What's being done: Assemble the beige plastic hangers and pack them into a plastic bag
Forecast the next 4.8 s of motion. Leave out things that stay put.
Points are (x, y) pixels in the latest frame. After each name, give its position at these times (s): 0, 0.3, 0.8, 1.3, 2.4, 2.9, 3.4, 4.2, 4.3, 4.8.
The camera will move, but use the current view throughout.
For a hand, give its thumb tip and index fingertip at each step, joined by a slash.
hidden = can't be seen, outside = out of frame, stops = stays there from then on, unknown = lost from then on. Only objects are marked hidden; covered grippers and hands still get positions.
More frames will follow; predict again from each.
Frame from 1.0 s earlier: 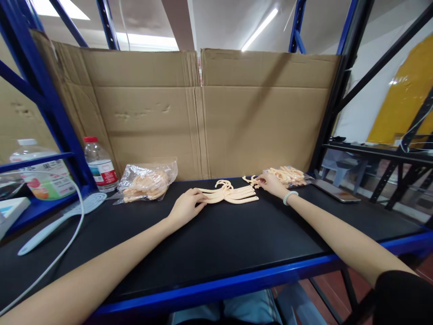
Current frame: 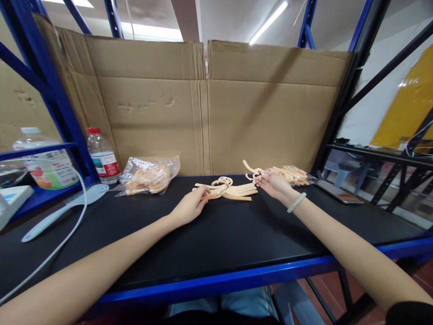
beige plastic hanger: (222, 192) (221, 189) (217, 187) (216, 188) (217, 190) (215, 188) (212, 186) (207, 173) (214, 180) (222, 205)
beige hanger extension piece: (252, 170) (254, 167) (262, 175) (259, 179) (259, 178) (257, 175) (258, 174) (258, 176) (259, 184) (273, 203)
left hand: (206, 199)/(210, 196) (204, 198)/(207, 199) (205, 199)/(207, 199) (205, 198)/(207, 199) (205, 199)/(208, 198) (205, 198)/(208, 197) (202, 197)/(207, 198) (201, 187)/(202, 185) (203, 192)/(204, 191) (211, 212)/(212, 209)
right hand: (257, 174)/(258, 173) (250, 179)/(254, 179) (250, 190)/(252, 187) (249, 190)/(250, 189) (247, 191)/(252, 189) (246, 190)/(250, 188) (244, 188)/(249, 186) (261, 175)/(259, 174) (263, 184)/(261, 182) (256, 187)/(253, 185)

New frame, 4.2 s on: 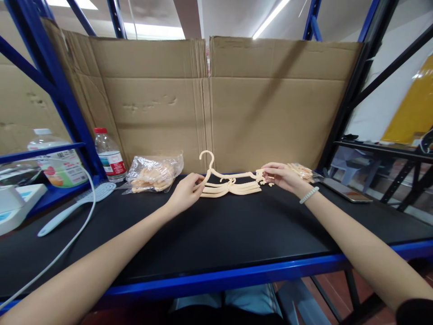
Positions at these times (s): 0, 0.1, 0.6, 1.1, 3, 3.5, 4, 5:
beige plastic hanger: (210, 171) (217, 178) (225, 203) (221, 200) stops
beige hanger extension piece: (262, 174) (263, 182) (276, 201) hidden hidden (274, 199) stops
left hand: (205, 185)/(206, 183) (206, 190)/(207, 189) (214, 210)/(215, 206) (219, 207)/(219, 191) unknown
right hand: (265, 172)/(262, 171) (267, 182)/(265, 180) (260, 184)/(257, 183) (234, 198)/(232, 183) (234, 192)/(233, 192) (235, 190)/(234, 192) (258, 171)/(253, 172) (259, 179)/(257, 181)

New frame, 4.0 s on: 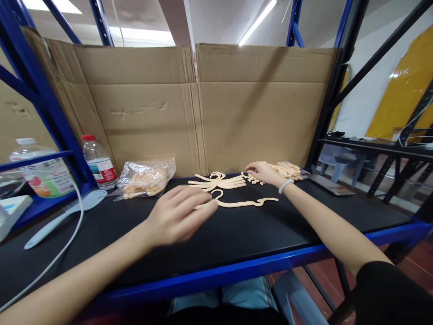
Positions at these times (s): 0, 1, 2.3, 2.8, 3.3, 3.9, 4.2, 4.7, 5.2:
beige plastic hanger: (216, 186) (216, 186) (213, 188) (207, 174) (215, 183) (210, 177) (211, 177) (214, 181) (214, 176)
beige hanger extension piece: hidden hidden (255, 180) (259, 167) (243, 172) (253, 175) stops
left hand: (204, 203)/(209, 196) (191, 192)/(194, 188) (191, 194)/(192, 193) (185, 186)/(186, 184) (188, 191)/(191, 191) (187, 190)/(190, 190) (188, 190)/(190, 190) (189, 191)/(192, 190) (192, 192)/(195, 191)
right hand: (249, 171)/(245, 173) (250, 179)/(248, 181) (255, 182)/(256, 183) (260, 166)/(258, 167) (248, 176)/(247, 176) (244, 185)/(248, 185) (245, 186)/(248, 185) stops

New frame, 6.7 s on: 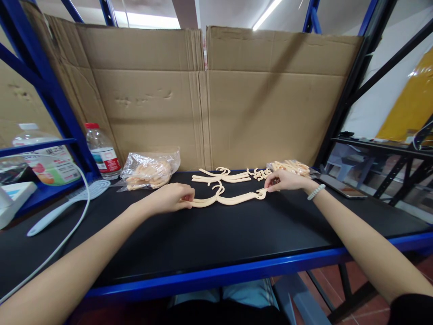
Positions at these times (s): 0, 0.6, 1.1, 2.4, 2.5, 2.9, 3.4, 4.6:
left hand: (191, 204)/(188, 205) (187, 203)/(188, 199) (191, 199)/(194, 200) (190, 196)/(197, 196) stops
right hand: (266, 191)/(267, 192) (259, 193)/(257, 189) (257, 199)/(255, 196) (256, 195)/(255, 193) stops

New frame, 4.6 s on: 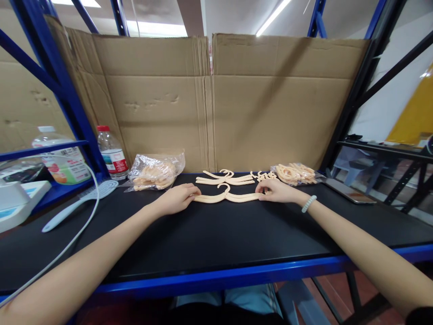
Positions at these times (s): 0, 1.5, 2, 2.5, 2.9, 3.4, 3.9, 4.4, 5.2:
beige plastic hanger: (224, 181) (224, 181) (224, 181) (224, 180) (225, 176) (222, 159) (227, 180) stops
beige hanger extension piece: hidden hidden hidden (262, 175) (269, 168) (266, 165) (269, 160) (271, 170) (267, 173)
left hand: (195, 196)/(200, 198) (202, 182)/(205, 179) (201, 185)/(204, 183) (202, 185)/(204, 186) (200, 180)/(203, 180) (197, 175)/(200, 173) (201, 191)/(206, 192) stops
right hand: (258, 198)/(258, 196) (261, 178)/(256, 179) (265, 183)/(261, 185) (263, 177)/(259, 180) (274, 161)/(271, 161) (273, 161)/(270, 163) (264, 173)/(267, 173) (258, 179)/(263, 181) (259, 184)/(264, 184)

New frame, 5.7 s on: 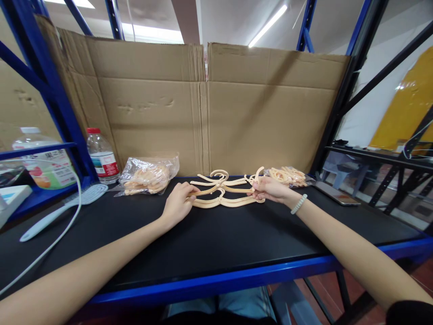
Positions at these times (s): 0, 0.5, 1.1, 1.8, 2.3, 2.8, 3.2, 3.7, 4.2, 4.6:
beige plastic hanger: (220, 186) (217, 179) (208, 179) (220, 198) stops
beige hanger extension piece: (258, 174) (260, 170) (257, 178) (267, 194) (264, 196) (263, 195) (262, 195) (262, 195) (262, 196) (265, 193)
left hand: (193, 196)/(198, 195) (193, 194)/(199, 193) (190, 192)/(188, 192) (192, 209)/(191, 209) (193, 209)/(192, 208) (195, 207)/(193, 207) (194, 198)/(194, 198) (191, 199)/(194, 201) (192, 199)/(194, 201) (190, 196)/(194, 197)
right hand: (250, 187)/(255, 186) (250, 184)/(254, 183) (260, 176)/(258, 175) (269, 196)/(270, 195) (260, 207)/(254, 194) (258, 207)/(253, 198) (254, 198)/(252, 194) (252, 192)/(253, 195) (253, 189)/(254, 193) (260, 177)/(257, 173)

